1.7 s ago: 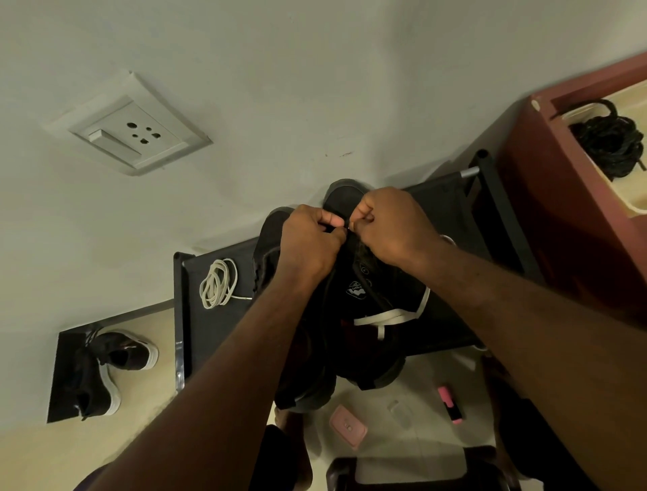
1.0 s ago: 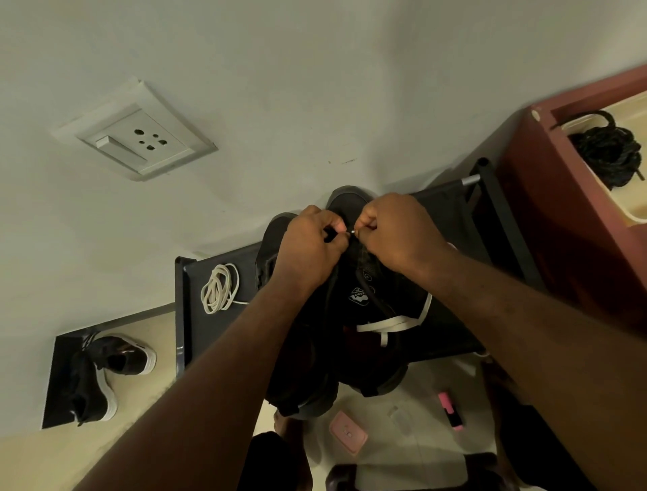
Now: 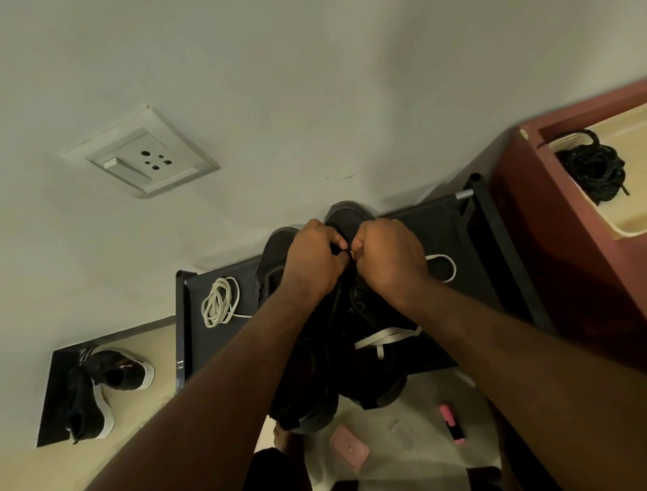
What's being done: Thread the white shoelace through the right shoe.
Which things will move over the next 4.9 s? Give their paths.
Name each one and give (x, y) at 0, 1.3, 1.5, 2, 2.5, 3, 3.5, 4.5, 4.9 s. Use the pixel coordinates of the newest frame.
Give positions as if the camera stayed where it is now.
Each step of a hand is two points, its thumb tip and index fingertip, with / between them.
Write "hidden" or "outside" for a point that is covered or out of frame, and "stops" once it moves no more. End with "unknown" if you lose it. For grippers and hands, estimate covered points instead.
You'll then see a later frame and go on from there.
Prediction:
left hand: (343, 251)/(344, 248) (344, 249)/(344, 243) (344, 250)/(342, 244) (340, 252)/(343, 245) (334, 250)/(336, 246) (338, 255)/(342, 251) (342, 245)/(341, 245) (330, 253)/(334, 251) (341, 251)/(330, 254)
right hand: (359, 249)/(355, 251) (359, 242)/(351, 245) (353, 239)/(351, 245) (351, 243)/(349, 247) (353, 247)/(353, 251) (353, 250)/(347, 257) (353, 245)/(347, 250) (346, 256)/(343, 241) (348, 256)/(346, 241)

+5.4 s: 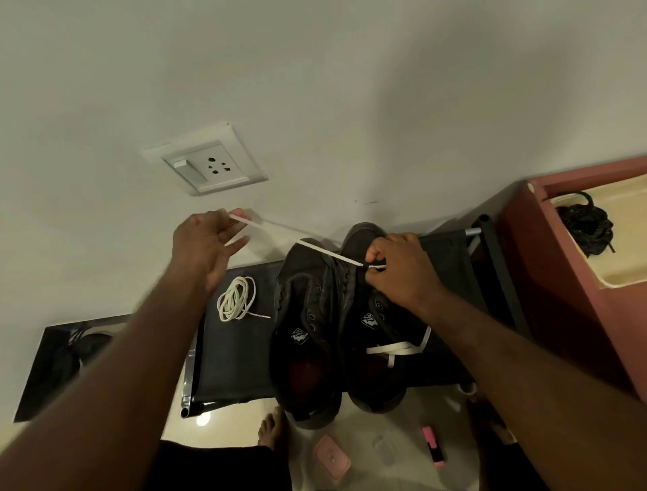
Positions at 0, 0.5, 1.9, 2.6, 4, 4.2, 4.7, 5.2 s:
white shoelace: (349, 260) (359, 265) (361, 297) (378, 283) (240, 235) (234, 220) (359, 377) (377, 270)
left hand: (228, 216)/(230, 216) (349, 277)/(339, 283) (266, 286)/(265, 295) (322, 270)/(321, 268) unknown
right hand: (368, 273)/(366, 263) (360, 279)/(361, 256) (396, 247)/(386, 253) (437, 271)/(428, 282) unknown

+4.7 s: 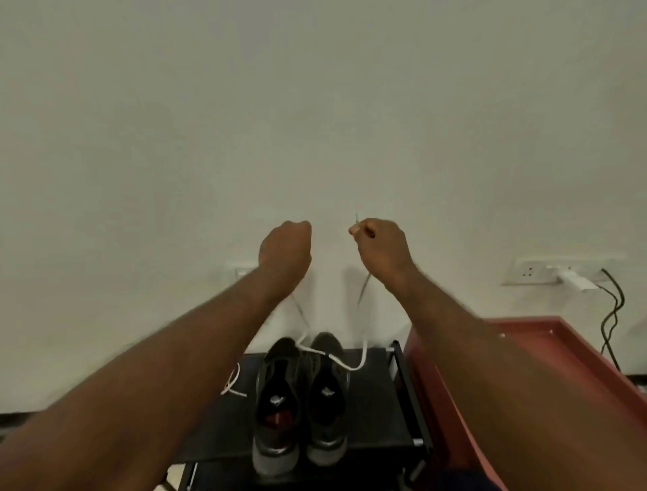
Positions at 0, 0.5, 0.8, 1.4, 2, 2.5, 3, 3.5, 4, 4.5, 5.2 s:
white shoelace: (338, 360) (334, 358) (334, 360) (335, 354) (338, 284) (333, 294) (334, 359) (332, 359) (327, 318) (343, 275) (336, 282)
left hand: (295, 242)/(302, 243) (319, 356)/(320, 359) (315, 353)/(318, 357) (315, 277)/(320, 281) (343, 172)/(343, 176) (327, 198)/(332, 198) (321, 356)/(319, 356) (320, 350)/(317, 355) (327, 223)/(337, 231) (353, 166)/(356, 166) (341, 177)/(342, 174)
right hand: (357, 232)/(353, 245) (347, 363)/(343, 372) (346, 361)/(342, 371) (353, 285)/(345, 288) (350, 188)/(343, 190) (355, 214)/(348, 223) (344, 366)/(343, 372) (343, 361)/(340, 366) (349, 235)/(346, 243) (362, 172)/(353, 179) (351, 184)/(338, 193)

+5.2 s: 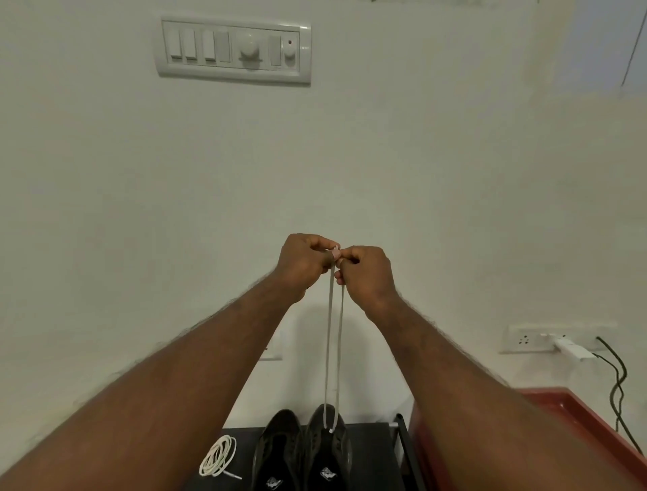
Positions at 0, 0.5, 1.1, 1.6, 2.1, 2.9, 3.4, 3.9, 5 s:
white shoelace: (334, 349) (327, 365) (336, 433) (334, 435) (333, 435) (339, 346) (334, 347) (335, 347) (337, 431)
left hand: (337, 255)/(338, 252) (313, 272)/(316, 280) (325, 425)/(320, 422) (318, 423)/(317, 426) (319, 421)/(317, 424) (346, 245)/(352, 247) (340, 245)/(343, 246) (341, 246)/(341, 252) (325, 429)/(317, 429)
right hand: (345, 260)/(335, 267) (361, 291)/(355, 293) (349, 434)/(346, 442) (345, 436)/(342, 440) (344, 436)/(341, 441) (356, 249)/(348, 256) (349, 252)/(346, 270) (349, 255)/(340, 241) (350, 441)/(349, 448)

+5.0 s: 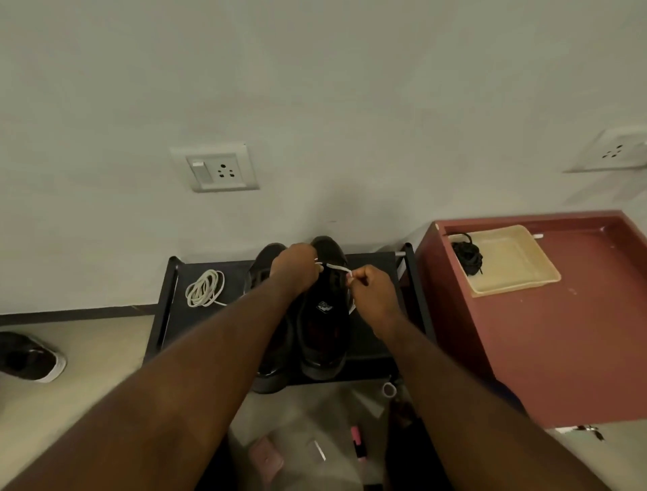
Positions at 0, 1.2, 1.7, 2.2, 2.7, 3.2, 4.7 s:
white shoelace: (335, 267) (330, 272) (336, 160) (318, 164) (318, 164) (312, 177) (328, 270)
left hand: (321, 265)/(312, 263) (316, 62)/(335, 76) outside outside outside outside (312, 214)/(305, 224)
right hand: (350, 277)/(349, 284) (374, 100)/(363, 111) outside outside outside outside (355, 200)/(345, 204)

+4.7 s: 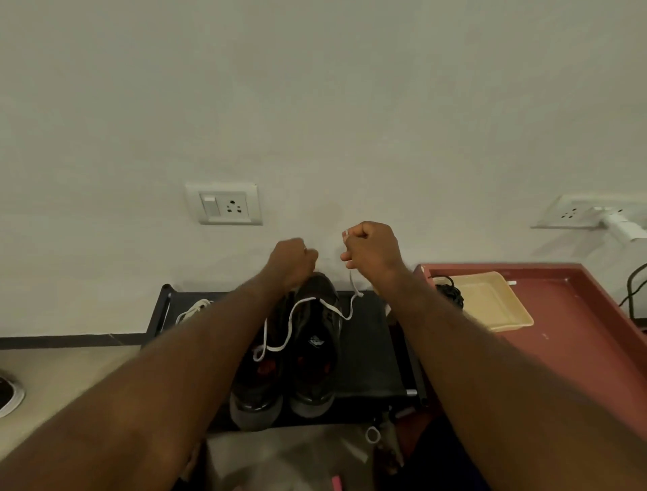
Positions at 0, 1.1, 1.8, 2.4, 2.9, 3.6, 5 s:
white shoelace: (323, 303) (327, 209) (338, 216) (334, 217) (329, 224) (314, 304) (322, 296)
left hand: (310, 249)/(302, 257) outside outside outside/(347, 48) (366, 24)/(349, 56) (288, 303)/(289, 310) (307, 300)/(305, 301)
right hand: (352, 238)/(343, 241) (406, 1)/outside outside/(396, 11) outside (359, 67)/(370, 94) (356, 315)/(349, 311) (348, 280)/(335, 280)

